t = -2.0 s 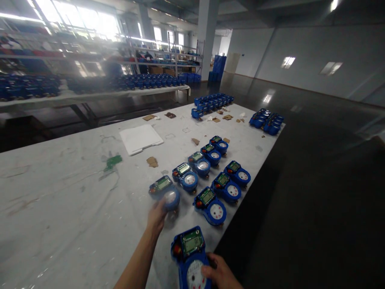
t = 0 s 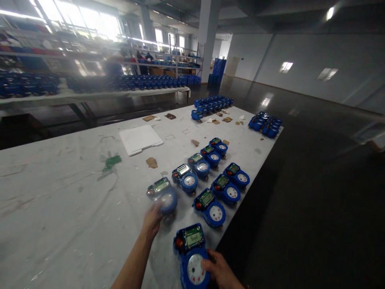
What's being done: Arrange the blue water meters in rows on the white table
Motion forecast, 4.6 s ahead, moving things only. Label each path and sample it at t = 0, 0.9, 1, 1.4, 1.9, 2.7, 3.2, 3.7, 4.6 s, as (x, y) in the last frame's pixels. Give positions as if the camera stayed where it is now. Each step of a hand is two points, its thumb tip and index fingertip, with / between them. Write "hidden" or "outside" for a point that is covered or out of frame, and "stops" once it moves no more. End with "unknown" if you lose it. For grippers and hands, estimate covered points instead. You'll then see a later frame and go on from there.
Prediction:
blue water meter: (163, 195) (150, 202) (150, 201) (149, 203) (149, 204) (144, 207) stops
blue water meter: (192, 256) (186, 256) (185, 256) (182, 257) (180, 257) (171, 256) (171, 257) (165, 257) (161, 252)
left hand: (162, 201)/(163, 200) (149, 209)/(150, 208) (149, 208)/(150, 208) (148, 208)/(149, 208) (147, 208)/(148, 208) (141, 210)/(145, 209) unknown
right hand: (204, 264)/(196, 255) (197, 262)/(191, 255) (195, 262)/(190, 256) (192, 261)/(188, 256) (189, 260)/(186, 252) (179, 261)/(179, 247) (179, 263)/(179, 247) (174, 263)/(174, 248) (169, 255)/(169, 243)

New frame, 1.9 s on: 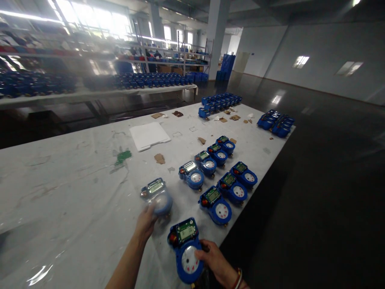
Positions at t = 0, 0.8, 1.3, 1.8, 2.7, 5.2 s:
blue water meter: (158, 197) (153, 201) (153, 200) (153, 200) (153, 200) (147, 202)
blue water meter: (186, 250) (178, 249) (178, 249) (172, 249) (168, 244) (157, 217)
right hand: (195, 254)/(192, 246) (186, 254)/(186, 241) (186, 256)/(186, 241) (181, 255)/(181, 241) (176, 247)/(176, 236) (152, 203)/(157, 199)

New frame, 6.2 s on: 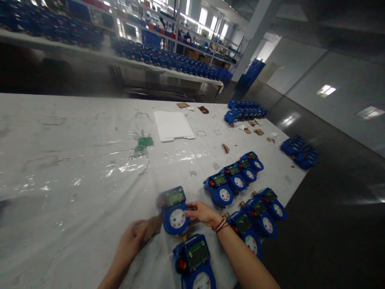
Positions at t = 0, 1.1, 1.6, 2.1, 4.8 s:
blue water meter: (196, 265) (196, 265) (196, 265) (196, 265) (197, 274)
left hand: (149, 225)/(146, 222) (160, 222)/(160, 221) (171, 221)/(169, 217) (160, 220)/(161, 217) (195, 286)/(187, 274)
right hand: (184, 213)/(183, 210) (184, 214)/(183, 209) (184, 215)/(183, 208) (183, 215)/(183, 209) (214, 275)/(202, 267)

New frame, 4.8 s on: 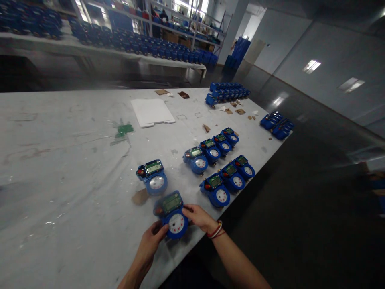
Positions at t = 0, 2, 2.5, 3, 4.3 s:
blue water meter: hidden outside outside (71, 207) (117, 197)
left hand: (169, 222)/(167, 220) outside outside (58, 215)/(60, 213) (108, 204)/(110, 201)

